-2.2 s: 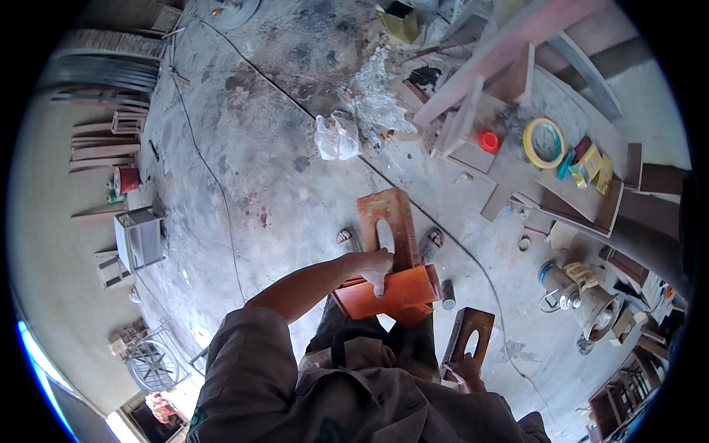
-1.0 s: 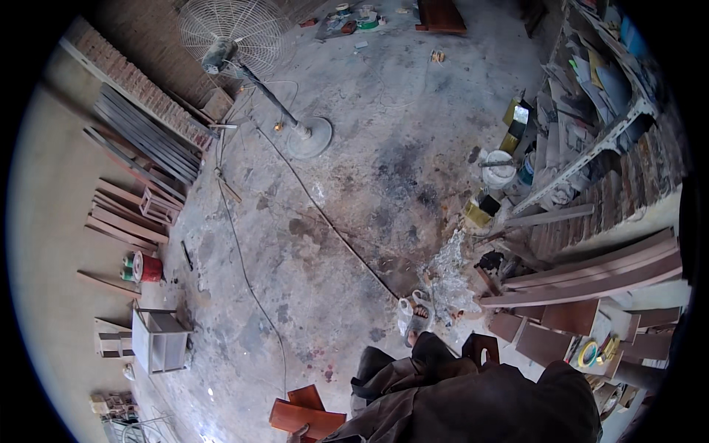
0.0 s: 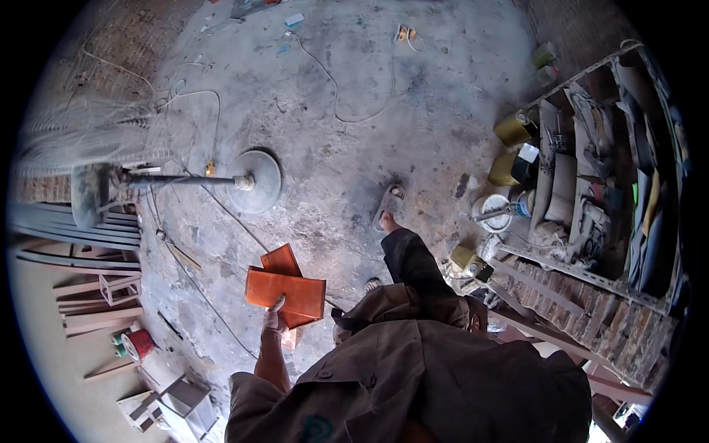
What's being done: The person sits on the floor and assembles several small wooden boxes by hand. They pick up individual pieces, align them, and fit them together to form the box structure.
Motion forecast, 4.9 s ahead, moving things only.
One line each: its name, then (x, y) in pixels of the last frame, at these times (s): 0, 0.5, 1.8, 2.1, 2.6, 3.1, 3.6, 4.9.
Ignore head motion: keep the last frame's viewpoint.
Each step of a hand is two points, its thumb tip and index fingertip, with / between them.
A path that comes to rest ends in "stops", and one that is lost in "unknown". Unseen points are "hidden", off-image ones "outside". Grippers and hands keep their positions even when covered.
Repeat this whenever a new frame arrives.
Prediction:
carved wooden tissue box: (476, 316) (464, 143) outside outside outside outside outside outside
carved wooden tissue box: (289, 336) (307, 258) (282, 10) outside outside outside outside outside
stack of orange wooden panels: (285, 291) (276, 218) (263, 6) outside outside outside outside outside
left hand: (282, 299)/(285, 292) (271, 219)/(284, 222) (260, 3)/(269, 9) outside outside outside outside outside
right hand: (456, 317)/(468, 318) (457, 158)/(474, 160) outside outside outside outside outside outside

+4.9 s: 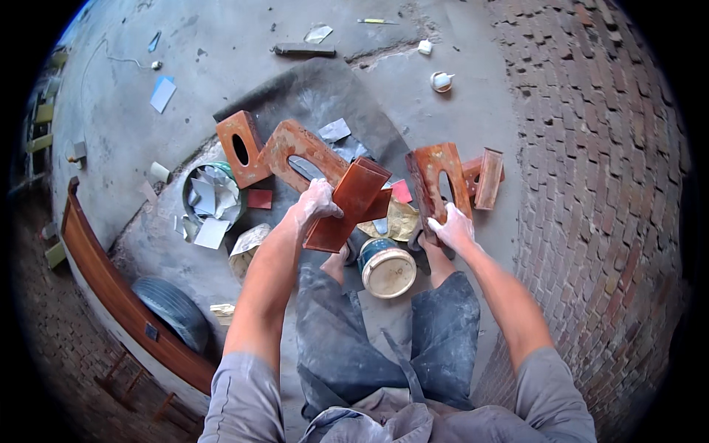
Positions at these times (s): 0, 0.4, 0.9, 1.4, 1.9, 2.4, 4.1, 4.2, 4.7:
carved wooden tissue box: (440, 186) (393, 136) (388, 144) stops
carved wooden tissue box: (301, 161) (293, 137) (296, 132) (300, 135) (309, 140) stops
stack of orange wooden panels: (349, 204) (334, 167) (335, 162) (344, 164) (354, 174) (366, 198) (334, 198) stops
orange wooden sliding panel: hidden hidden hidden hidden hidden hidden (382, 197) (381, 197) (362, 202)
left hand: (338, 214)/(333, 199) (323, 178)/(321, 168) (326, 173)/(322, 159) (328, 171)/(319, 163) (336, 185)/(332, 185) (353, 206)/(349, 196) (371, 221)/(357, 196) (374, 222)/(359, 195) (365, 203)/(361, 194)
right hand: (429, 222)/(446, 209) (391, 167)/(403, 154) (423, 169)/(422, 168) (435, 251)/(435, 254) (433, 242)/(432, 243) (443, 232)/(439, 234) (389, 196)/(388, 198) (387, 195)/(386, 197) (386, 198)/(381, 185)

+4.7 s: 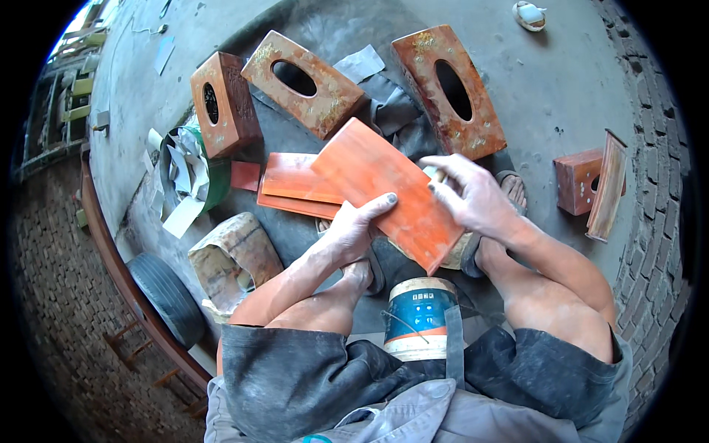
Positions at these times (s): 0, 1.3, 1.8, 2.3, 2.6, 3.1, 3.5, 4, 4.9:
carved wooden tissue box: (449, 92) (449, 92) (449, 92) (438, 90) (441, 89) (417, 56) (422, 55) (297, 46) (315, 188)
orange wooden sliding panel: (388, 194) (421, 185) (437, 172) (528, 165) (535, 175) (531, 175) (530, 167) (536, 154) (481, 200)
left hand: (392, 195)/(393, 180) (393, 159)/(395, 158) (403, 139)/(420, 152) (446, 110)/(427, 117) (442, 100)/(429, 105) (404, 50)/(417, 55) (425, 69)/(435, 70) (303, 51)/(304, 38) (284, 169)/(277, 145)
right hand: (437, 191)/(431, 164) (491, 214)/(466, 214) (503, 218)/(486, 206) (562, 222)/(552, 208) (569, 232)/(563, 221) (577, 236)/(572, 224) (579, 227)/(573, 218) (596, 214)/(588, 198) (576, 199)/(570, 190)

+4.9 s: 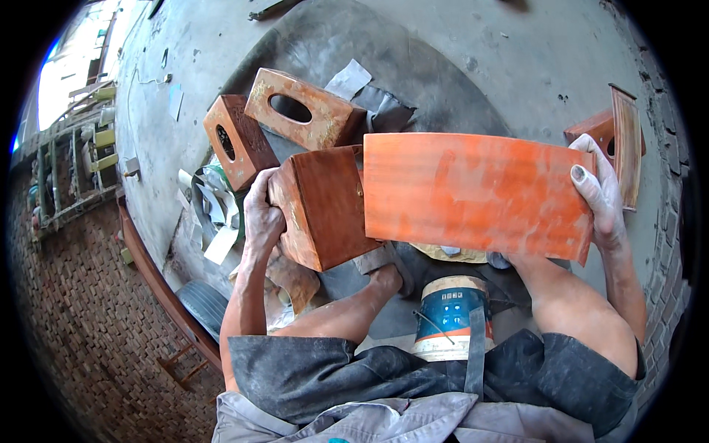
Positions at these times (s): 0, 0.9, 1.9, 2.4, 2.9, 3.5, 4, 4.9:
carved wooden tissue box: (323, 207) (322, 217) (321, 220) (315, 224) (316, 225) (321, 226) (316, 226) (324, 230)
orange wooden sliding panel: (476, 194) (473, 208) (468, 208) (476, 212) (474, 214) (472, 214) (476, 211) (471, 225)
left hand: (296, 193)/(286, 173) (300, 200)/(287, 180) (296, 203)/(286, 185) (291, 203)/(280, 186) (286, 201)/(277, 186) (291, 204)/(280, 188) stops
right hand: (577, 174)/(572, 164) (564, 179)/(559, 169) (557, 176)/(553, 168) (554, 177)/(555, 164) (552, 186)/(556, 172) (553, 185)/(556, 172) (549, 197)/(553, 182) (527, 220)/(534, 203)

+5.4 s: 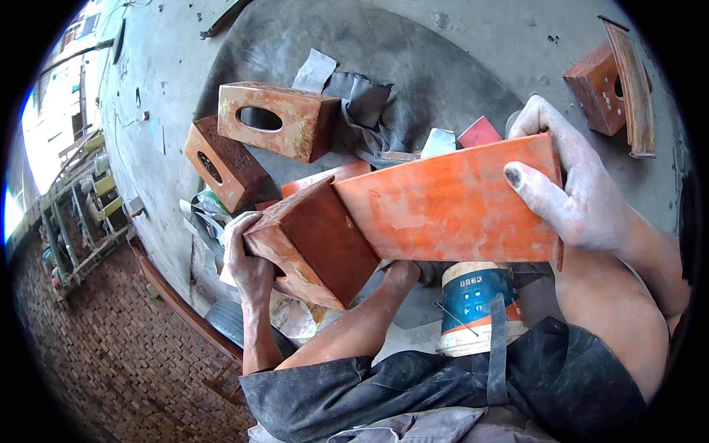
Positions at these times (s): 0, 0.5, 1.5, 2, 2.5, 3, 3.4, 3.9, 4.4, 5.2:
carved wooden tissue box: (312, 243) (310, 239) (236, 231) (295, 183) (319, 213) (330, 200) (336, 221) (293, 206) (313, 224) (318, 237)
orange wooden sliding panel: (449, 206) (439, 207) (339, 261) (393, 243) (423, 218) (467, 142) (468, 163) (525, 131) (442, 144) (432, 222)
left hand: (268, 232)/(256, 217) (265, 232)/(253, 216) (227, 238)/(184, 245) (199, 216)/(234, 180) (242, 228)/(258, 204) (258, 241)/(265, 208) (247, 219)/(285, 206) (237, 242)/(251, 231) (256, 237)/(268, 227) (262, 231)/(278, 223)
right hand: (514, 181)/(518, 157) (502, 194)/(494, 173) (466, 319)/(458, 315) (501, 313)/(497, 311) (536, 234)/(521, 243) (548, 81)/(524, 82) (532, 104)/(516, 105) (586, 110)/(565, 105) (543, 188)/(542, 172) (540, 274)/(530, 277)

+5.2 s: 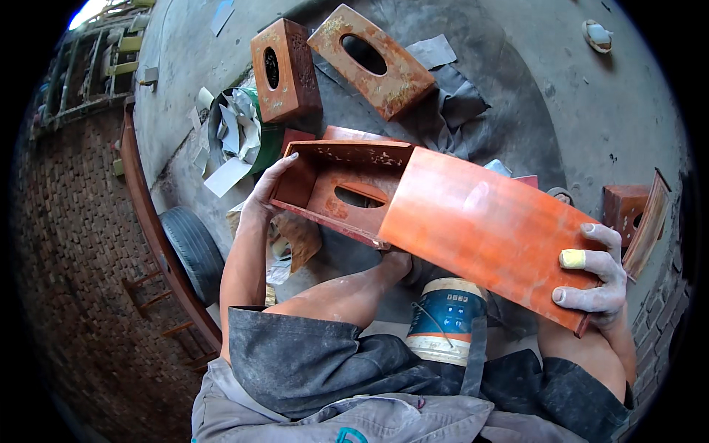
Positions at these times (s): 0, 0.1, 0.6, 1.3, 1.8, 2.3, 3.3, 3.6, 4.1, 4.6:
carved wooden tissue box: (343, 190) (342, 193) (337, 194) (337, 198) (335, 199) (337, 185) (347, 188) (359, 185) (360, 178) (354, 171)
orange wooden sliding panel: (493, 230) (493, 233) (484, 242) (477, 239) (483, 233) (494, 208) (505, 219) (508, 209) (517, 211) (519, 208)
left hand: (294, 155)/(310, 157) (294, 155)/(310, 156) (291, 154)/(308, 153) (287, 151)/(308, 152) (280, 150)/(304, 150) (276, 147)/(304, 145) (258, 145)/(287, 129) (282, 147)/(309, 147) (288, 146)/(309, 137) (287, 143)/(304, 129)
right hand: (550, 309)/(555, 303) (550, 308)/(555, 305) (547, 311)/(551, 314) (547, 305)/(543, 298) (543, 285)/(550, 245) (600, 253)/(594, 188) (582, 237)/(579, 208) (578, 219)/(567, 199) (587, 227)/(573, 203) (589, 226)/(570, 202)

